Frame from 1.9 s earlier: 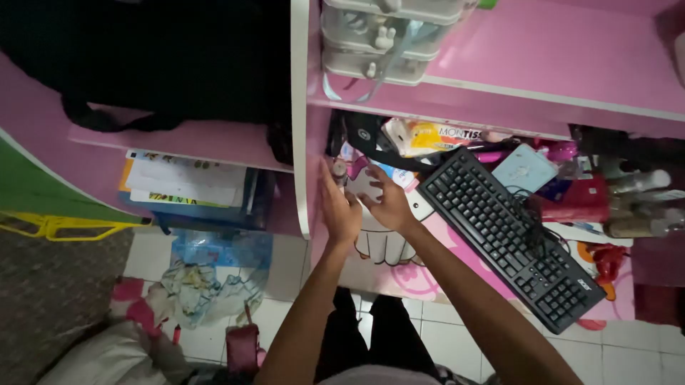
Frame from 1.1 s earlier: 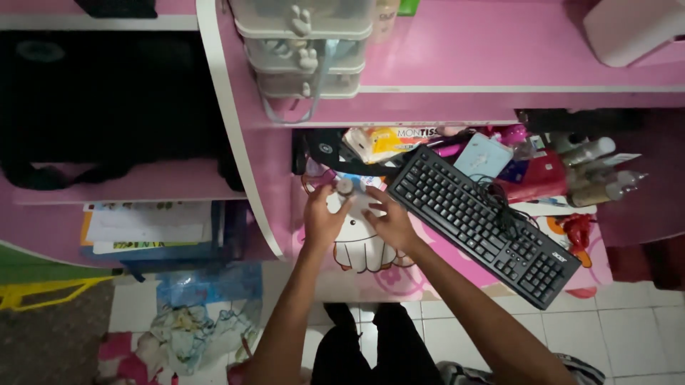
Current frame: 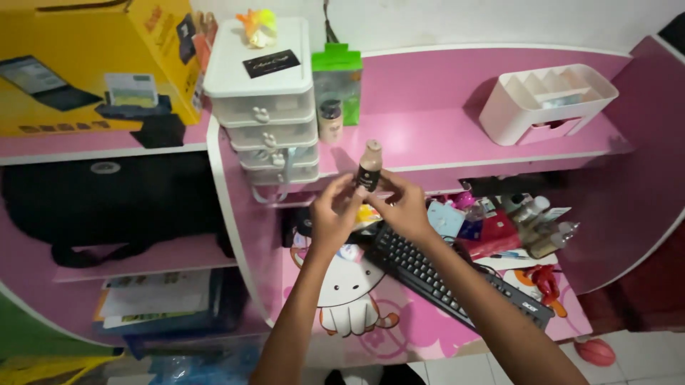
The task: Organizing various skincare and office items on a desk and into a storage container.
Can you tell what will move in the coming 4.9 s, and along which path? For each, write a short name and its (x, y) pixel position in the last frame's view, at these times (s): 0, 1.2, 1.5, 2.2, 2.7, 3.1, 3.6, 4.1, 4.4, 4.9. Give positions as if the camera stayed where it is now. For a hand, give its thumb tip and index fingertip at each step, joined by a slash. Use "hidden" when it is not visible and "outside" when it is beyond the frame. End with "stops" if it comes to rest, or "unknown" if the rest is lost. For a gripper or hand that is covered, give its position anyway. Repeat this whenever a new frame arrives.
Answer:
small bottle with black label: (369, 168) (354, 102) (355, 110) stops
Mitu baby powder bottle with pink cap: (349, 252) (349, 252) (349, 252) (349, 252) (349, 252) (345, 241) (357, 237) (358, 192) (354, 161) (342, 130)
left hand: (362, 191)/(353, 176) (357, 158)/(354, 150) (359, 160)/(355, 152) (360, 248)/(358, 231) (356, 258)/(353, 236) (349, 254)/(350, 233) (365, 249)/(350, 222) (378, 205)/(350, 187) (371, 176)/(338, 153) (362, 183)/(341, 153)
right hand: (366, 195)/(371, 168) (349, 132)/(359, 121) (352, 137)/(364, 123) (369, 239)/(368, 220) (359, 250)/(365, 235) (355, 249)/(358, 230) (366, 229)/(362, 213) (368, 191)/(363, 167) (359, 171)/(354, 150) (346, 143)/(349, 111)

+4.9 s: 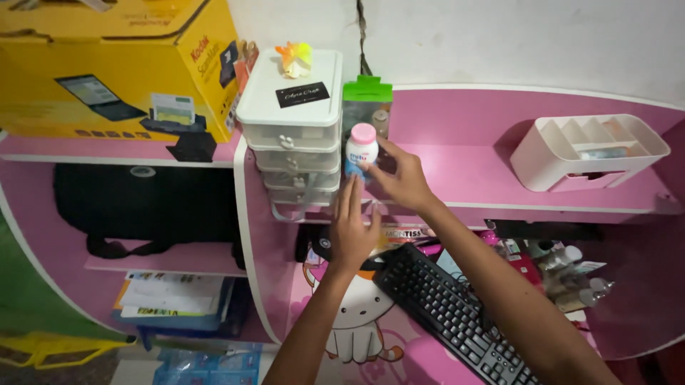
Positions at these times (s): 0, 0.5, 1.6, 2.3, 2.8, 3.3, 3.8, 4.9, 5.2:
small pink perfume bottle: hidden hidden (315, 252) (313, 258) (326, 269) (379, 229) (387, 171) (401, 153) (401, 153)
light blue flat case: (449, 264) (449, 264) (449, 264) (449, 264) (449, 264) (449, 264) (449, 264) (471, 246) (473, 243)
left hand: (376, 208)/(357, 176) (336, 232)/(334, 230) (319, 263)/(317, 257) (324, 272)/(318, 255) (331, 273)/(324, 270) (368, 234)/(365, 226) (366, 211)/(366, 198) (463, 247)/(461, 233) (484, 250)/(471, 219)
right hand: (363, 166)/(369, 135) (358, 197)/(372, 191) (349, 273)/(346, 270) (358, 287)/(359, 287) (364, 283)/(364, 279) (381, 237)/(382, 225) (390, 181)/(396, 159) (507, 245)/(513, 238) (509, 265)/(521, 256)

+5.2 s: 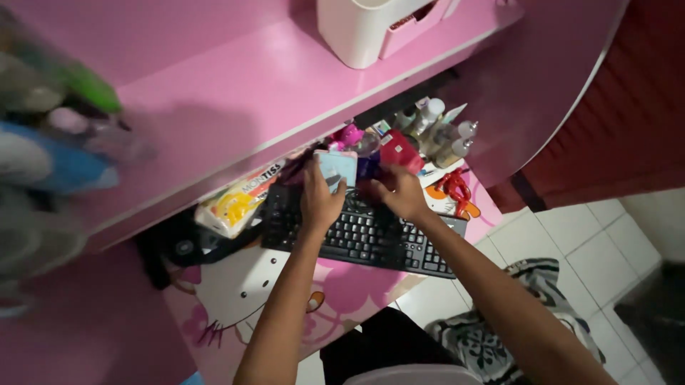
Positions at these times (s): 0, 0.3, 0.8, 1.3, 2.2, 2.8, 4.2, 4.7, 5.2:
light blue flat case: (337, 170) (336, 168) (336, 169) (324, 189) stops
spray bottle with yellow and black label: (451, 153) (451, 153) (451, 153) (447, 157) (422, 145) (267, 108) (117, 60) stops
spray bottle with pink label: (461, 133) (461, 133) (461, 133) (461, 133) (461, 133) (461, 133) (461, 133) (463, 145) (452, 148)
left hand: (344, 180)/(315, 152) (360, 175)/(311, 144) (362, 173)/(319, 145) (440, 168)/(432, 150) (435, 163)/(428, 133) (259, 161)/(227, 123) (328, 171)/(326, 164) (460, 150)/(457, 133) (469, 151)/(466, 127)
right hand: (375, 183)/(383, 166) (372, 165)/(380, 151) (374, 171)/(376, 152) (463, 155)/(480, 149) (445, 131)/(464, 111) (238, 157)/(246, 107) (344, 127)/(351, 112) (486, 149)/(504, 127) (474, 144)/(484, 120)

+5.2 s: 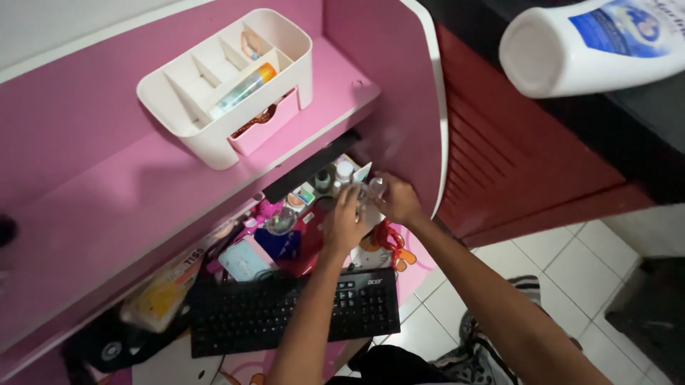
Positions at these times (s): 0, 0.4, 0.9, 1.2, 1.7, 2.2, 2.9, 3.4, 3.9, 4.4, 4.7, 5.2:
spray bottle with pink label: (375, 190) (383, 184) (298, 198) (198, 237) (45, 258) (17, 201) outside stops
beige bottle with dark top and clear cap: (353, 190) (353, 190) (353, 190) (353, 190) (353, 190) (353, 190) (353, 190) (353, 190) (361, 179) (362, 185) (348, 177) (260, 198)
left hand: (362, 207)/(356, 184) (368, 207)/(361, 182) (292, 235)/(270, 206) (176, 290)/(146, 276) outside outside (51, 310)/(27, 299) (295, 232)/(290, 222) (352, 206)/(348, 174) (362, 197)/(352, 171) (355, 180)/(340, 161) (241, 225)/(199, 194)
right hand: (370, 198)/(377, 172) (378, 190)/(389, 175) (268, 217)/(282, 189) (122, 292)/(129, 253) outside outside (19, 249)/(30, 217) (336, 216)/(343, 193) (376, 184)/(361, 157) (367, 184)/(360, 150) (358, 190)/(353, 155) (237, 242)/(238, 193)

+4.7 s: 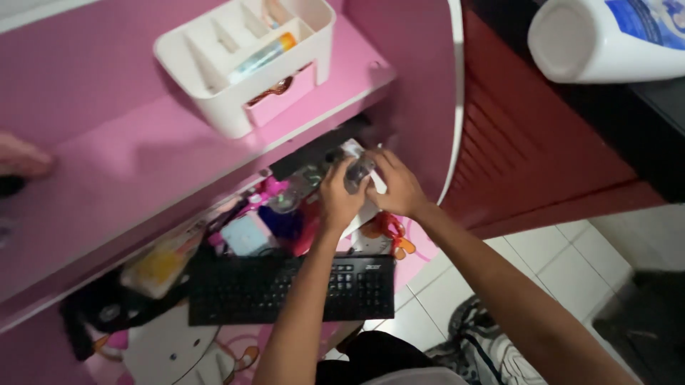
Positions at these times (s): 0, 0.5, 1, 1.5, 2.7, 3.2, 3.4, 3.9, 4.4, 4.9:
beige bottle with dark top and clear cap: (359, 172) (264, 197) (55, 258) (41, 230) outside stops
white squeeze tube: (375, 165) (375, 165) (375, 165) (375, 165) (375, 165) (375, 165) (365, 164) (373, 176) (369, 183) (323, 187)
left hand: (367, 177)/(354, 157) (257, 218)/(218, 184) outside outside (112, 282)/(95, 267) (353, 206)/(352, 181) (358, 186)/(362, 162) (372, 178)/(377, 172) (359, 183)/(362, 178) (300, 223)/(297, 208)
right hand: (369, 187)/(367, 151) (250, 234)/(254, 185) (29, 334)/outside outside (152, 239)/(155, 223) (379, 200)/(391, 177) (377, 203)/(391, 178) (371, 182)/(377, 173) (371, 184)/(371, 179) (302, 196)/(303, 186)

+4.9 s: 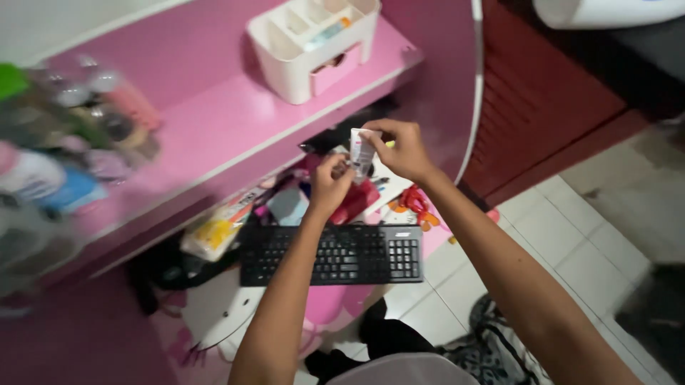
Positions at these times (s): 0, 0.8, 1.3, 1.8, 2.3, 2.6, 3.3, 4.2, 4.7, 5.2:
white squeeze tube: (362, 153) (218, 161) (180, 106) (154, 97) (151, 87) stops
clear bottle with white cap: (377, 145) (377, 145) (377, 145) (377, 145) (377, 145) (377, 145) (377, 145) (379, 139) (252, 157) (173, 144)
left hand: (353, 170)/(349, 159) (217, 205)/(204, 192) (182, 160)/(168, 149) (179, 155)/(175, 157) (193, 162)/(186, 156) (282, 161)/(278, 157) (373, 144)/(370, 129) (382, 154)/(373, 130) (251, 184)/(219, 156) (168, 175)/(137, 155)
right hand: (365, 133)/(364, 127) (206, 200)/(202, 180) (169, 134)/(169, 114) (151, 125)/(150, 103) (192, 144)/(197, 115) (308, 161)/(308, 136) (391, 142)/(379, 120) (377, 128)/(386, 105) (222, 184)/(231, 135) (155, 176)/(164, 146)

